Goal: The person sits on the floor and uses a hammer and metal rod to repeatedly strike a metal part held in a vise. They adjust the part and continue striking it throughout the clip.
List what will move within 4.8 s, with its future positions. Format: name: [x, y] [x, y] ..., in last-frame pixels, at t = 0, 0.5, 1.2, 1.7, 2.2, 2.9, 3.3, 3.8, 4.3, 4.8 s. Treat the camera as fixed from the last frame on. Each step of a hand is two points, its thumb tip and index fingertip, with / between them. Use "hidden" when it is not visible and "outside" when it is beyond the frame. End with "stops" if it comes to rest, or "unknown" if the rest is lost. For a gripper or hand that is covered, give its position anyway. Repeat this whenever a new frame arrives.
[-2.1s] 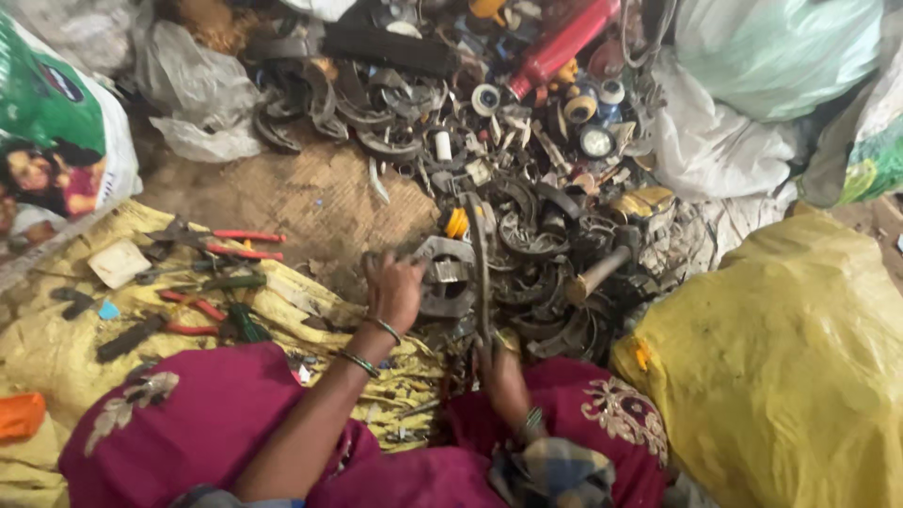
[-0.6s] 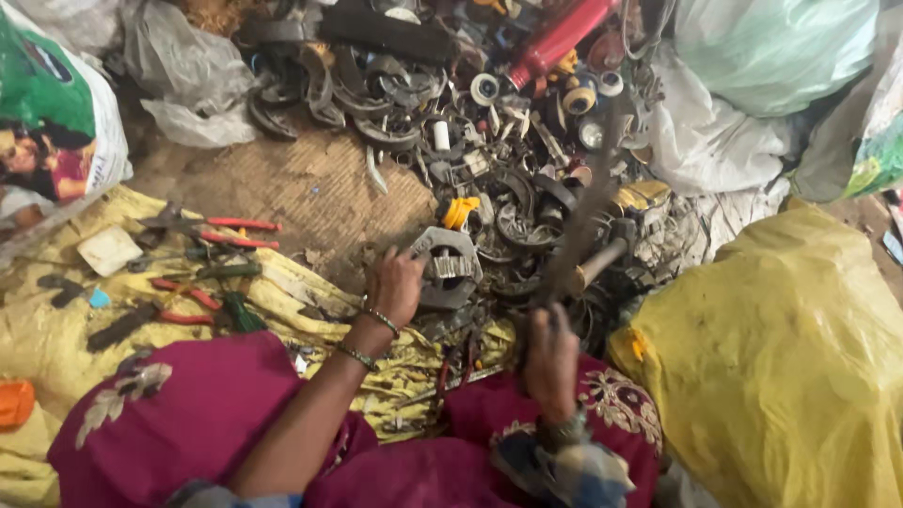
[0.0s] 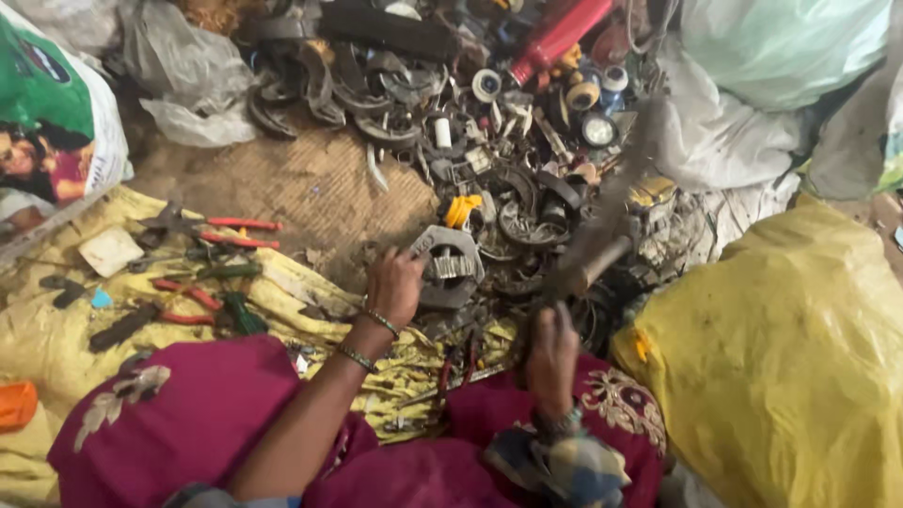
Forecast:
long curved metal blade: [600, 233] [532, 255] [469, 264] [464, 263] [465, 260] [565, 269] [461, 268] [481, 262] [456, 248] [482, 248]
curved metal brake shoe: [435, 264] [436, 263] [429, 256] [395, 221] [401, 226] [407, 235] [412, 237] [398, 231] [409, 240] [423, 245]
left hand: [415, 272]/[423, 262] [415, 269]/[425, 261] [417, 273]/[418, 254] [405, 233]/[387, 214] [410, 234]/[395, 221] [415, 234]/[404, 228] [421, 237]/[408, 231] [409, 230]/[398, 229] [425, 243]/[413, 234] [433, 245]/[418, 234]
right hand: [545, 314]/[535, 311] [509, 329]/[505, 334] [477, 339]/[478, 333] [456, 344]/[454, 342] [455, 345]/[454, 349] [496, 343]/[485, 339] [456, 337]/[452, 338] [466, 327]/[467, 330] [452, 317]/[456, 310] [487, 299]/[480, 302]

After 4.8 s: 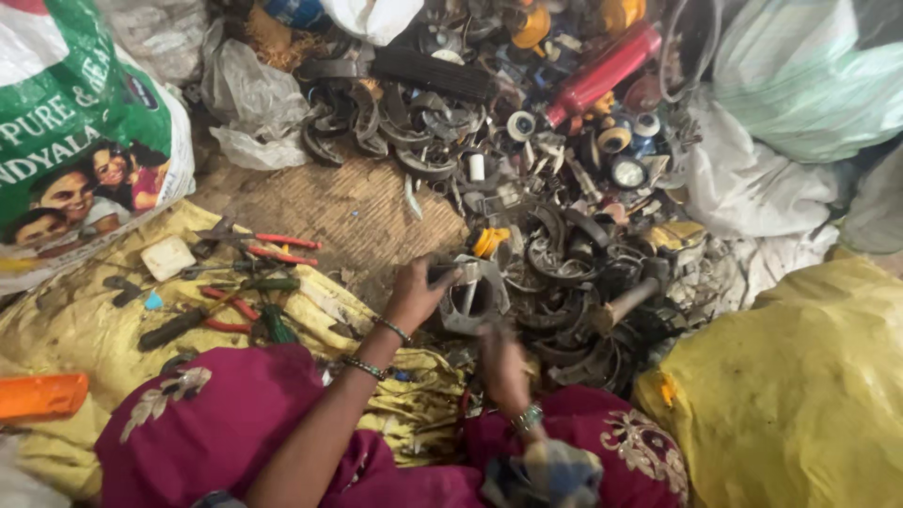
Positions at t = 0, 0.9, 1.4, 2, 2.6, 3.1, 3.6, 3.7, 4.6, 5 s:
long curved metal blade: [508, 279] [761, 307] [673, 245] [754, 374] [681, 356] [695, 265] [747, 339] [546, 289] [720, 293] [558, 253]
left hand: [460, 273]/[446, 262] [455, 268]/[444, 263] [453, 263]/[443, 260] [454, 263]/[443, 261] [452, 260]/[440, 261] [445, 254]/[433, 260] [456, 264]/[440, 266] [458, 265]/[442, 266] [458, 266]/[441, 264] [450, 260]/[433, 264]
right hand: [509, 331]/[502, 333] [580, 345]/[563, 340] [559, 341]/[552, 333] [564, 365]/[549, 354] [533, 360]/[523, 356] [546, 354]/[538, 351] [570, 356]/[553, 344] [512, 341]/[512, 329] [546, 361]/[540, 350] [529, 352]/[529, 347]

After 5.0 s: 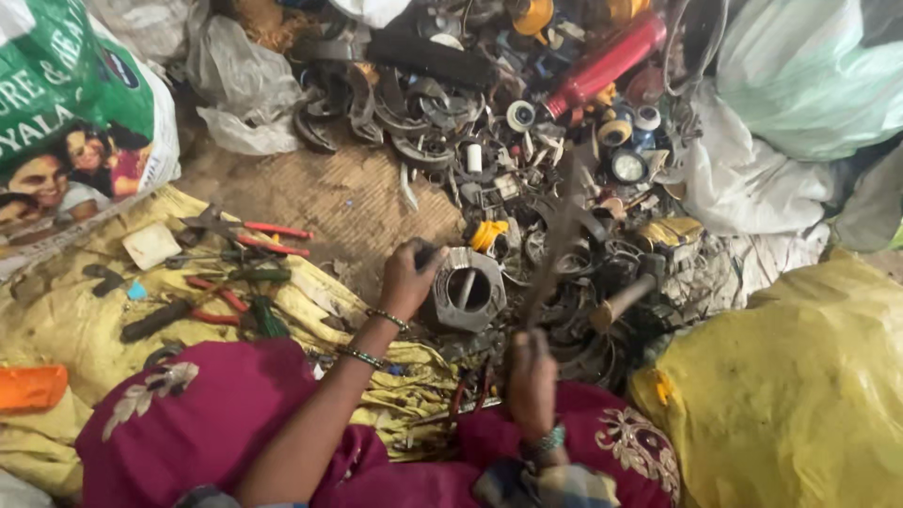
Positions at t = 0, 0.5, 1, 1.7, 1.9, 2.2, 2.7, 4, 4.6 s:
long curved metal blade: [555, 247] [519, 259] [508, 259] [692, 300] [485, 279] [721, 313] [713, 312] [503, 252] [653, 271]
right hand: [523, 346]/[523, 340] [507, 357]/[509, 347] [498, 360]/[500, 354] [544, 358]/[535, 356] [496, 345]/[494, 348] [543, 360]/[530, 356] [547, 354]/[541, 338] [500, 358]/[500, 343] [543, 352]/[531, 347]

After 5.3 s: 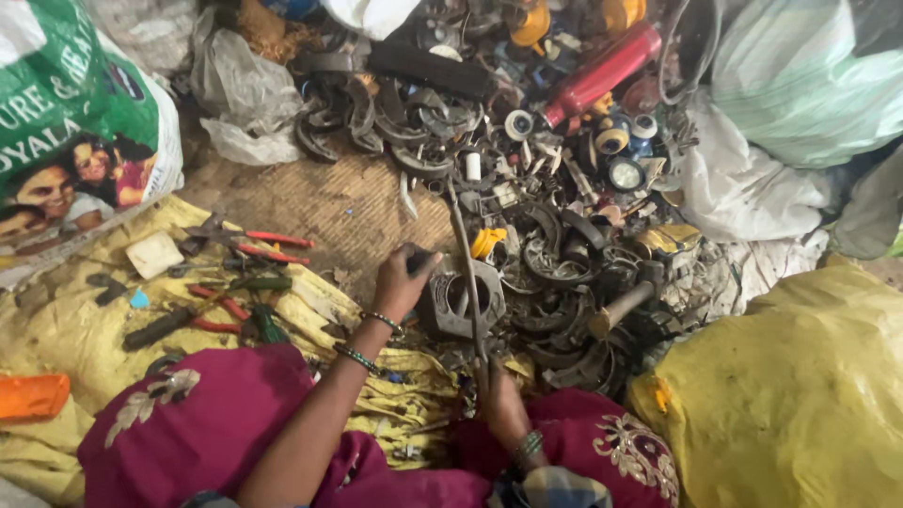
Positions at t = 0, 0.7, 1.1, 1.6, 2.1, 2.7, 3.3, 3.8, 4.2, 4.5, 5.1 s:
long curved metal blade: [471, 282] [549, 273] [527, 271] [528, 269] [520, 268] [583, 280] [508, 308] [530, 304] [518, 298] [544, 293] [600, 317]
curved metal brake shoe: [429, 261] [430, 264] [432, 264] [427, 263] [430, 263] [419, 259] [416, 253] [449, 271] [450, 278] stops
left hand: [439, 255]/[423, 257] [440, 260]/[423, 262] [440, 258]/[424, 260] [431, 256]/[418, 259] [439, 261]/[424, 262] [423, 255]/[414, 259] [422, 264]/[409, 255] [450, 286]/[439, 261] [446, 295]/[439, 266] stops
right hand: [486, 374]/[489, 351] [514, 366]/[506, 365] [504, 360]/[499, 361] [504, 363]/[499, 361] [508, 373]/[508, 356] [509, 359]/[500, 357] [497, 380]/[489, 383] [497, 382]/[492, 387] [493, 384]/[489, 380] [514, 376]/[512, 370] [521, 380]/[513, 379]

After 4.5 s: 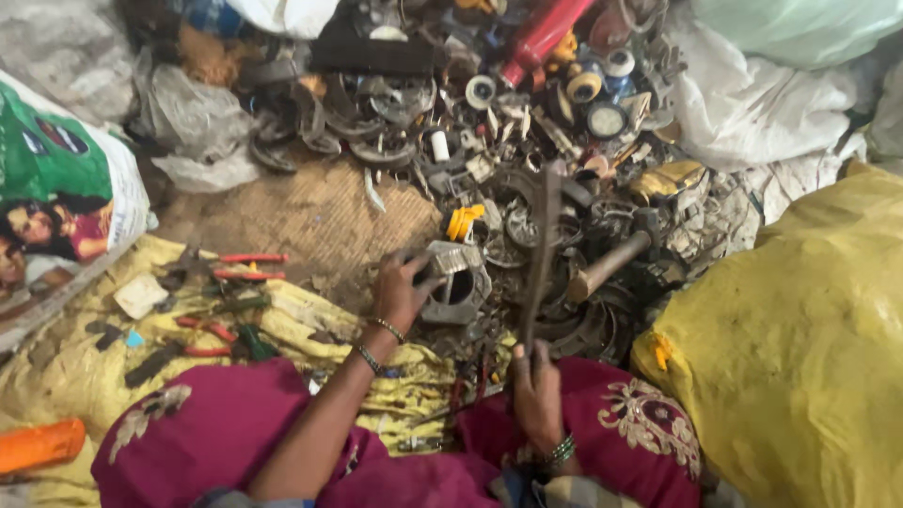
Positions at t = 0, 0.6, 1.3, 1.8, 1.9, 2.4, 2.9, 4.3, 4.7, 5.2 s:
long curved metal blade: [540, 261] [601, 277] [500, 271] [508, 284] [537, 274] [483, 264] [511, 258] [512, 262] [507, 258] [532, 255]
curved metal brake shoe: [440, 262] [442, 267] [439, 263] [439, 262] [441, 265] [447, 272] [455, 283] [471, 291] [469, 290] [464, 283]
left hand: [440, 280]/[430, 253] [436, 286]/[433, 258] [438, 285]/[433, 255] [437, 282]/[431, 253] [438, 283]/[429, 251] [448, 287]/[447, 258] [452, 289]/[457, 264] [463, 305]/[470, 275] [469, 299]/[472, 272] [462, 296]/[461, 269]
right hand: [521, 351]/[521, 344] [528, 354]/[522, 353] [503, 335]/[506, 334] [502, 343]/[510, 333] [515, 342]/[516, 340] [489, 350]/[493, 339] [507, 342]/[507, 340] [509, 348]/[510, 348] [505, 335]/[505, 334] [520, 335]/[522, 339]

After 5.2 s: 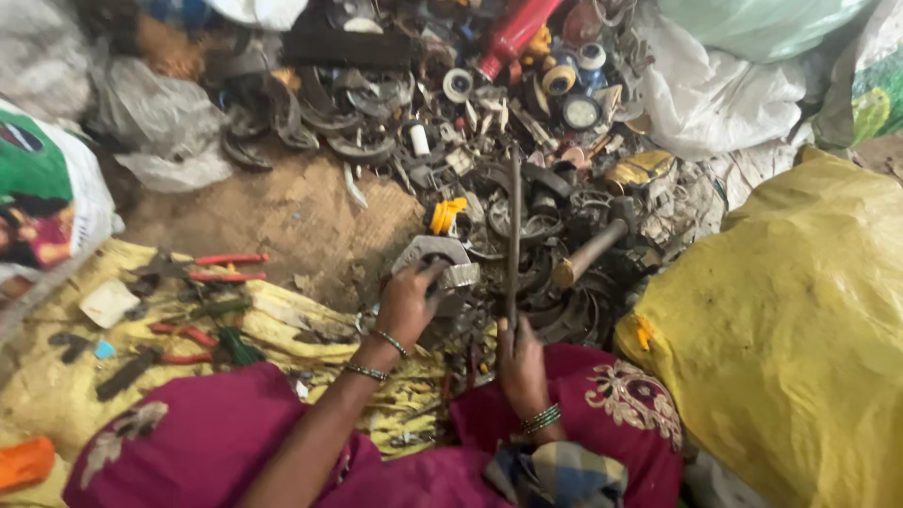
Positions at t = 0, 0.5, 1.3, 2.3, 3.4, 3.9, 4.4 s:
long curved metal blade: [514, 247] [493, 253] [575, 267] [619, 279] [500, 284] [497, 282] [512, 294]
curved metal brake shoe: [449, 277] [446, 275] [457, 282] [467, 281] [462, 282] [461, 281] [458, 268]
left hand: [446, 289]/[445, 263] [447, 289]/[442, 257] [463, 294]/[460, 266] [468, 296]/[464, 269] [464, 290]/[465, 263] [463, 292]/[464, 264] [453, 285]/[451, 258]
right hand: [504, 326]/[506, 329] [495, 332]/[496, 329] [531, 367]/[526, 360] [553, 380]/[547, 377] [510, 358]/[516, 346] [504, 352]/[509, 340] [530, 355]/[528, 334]

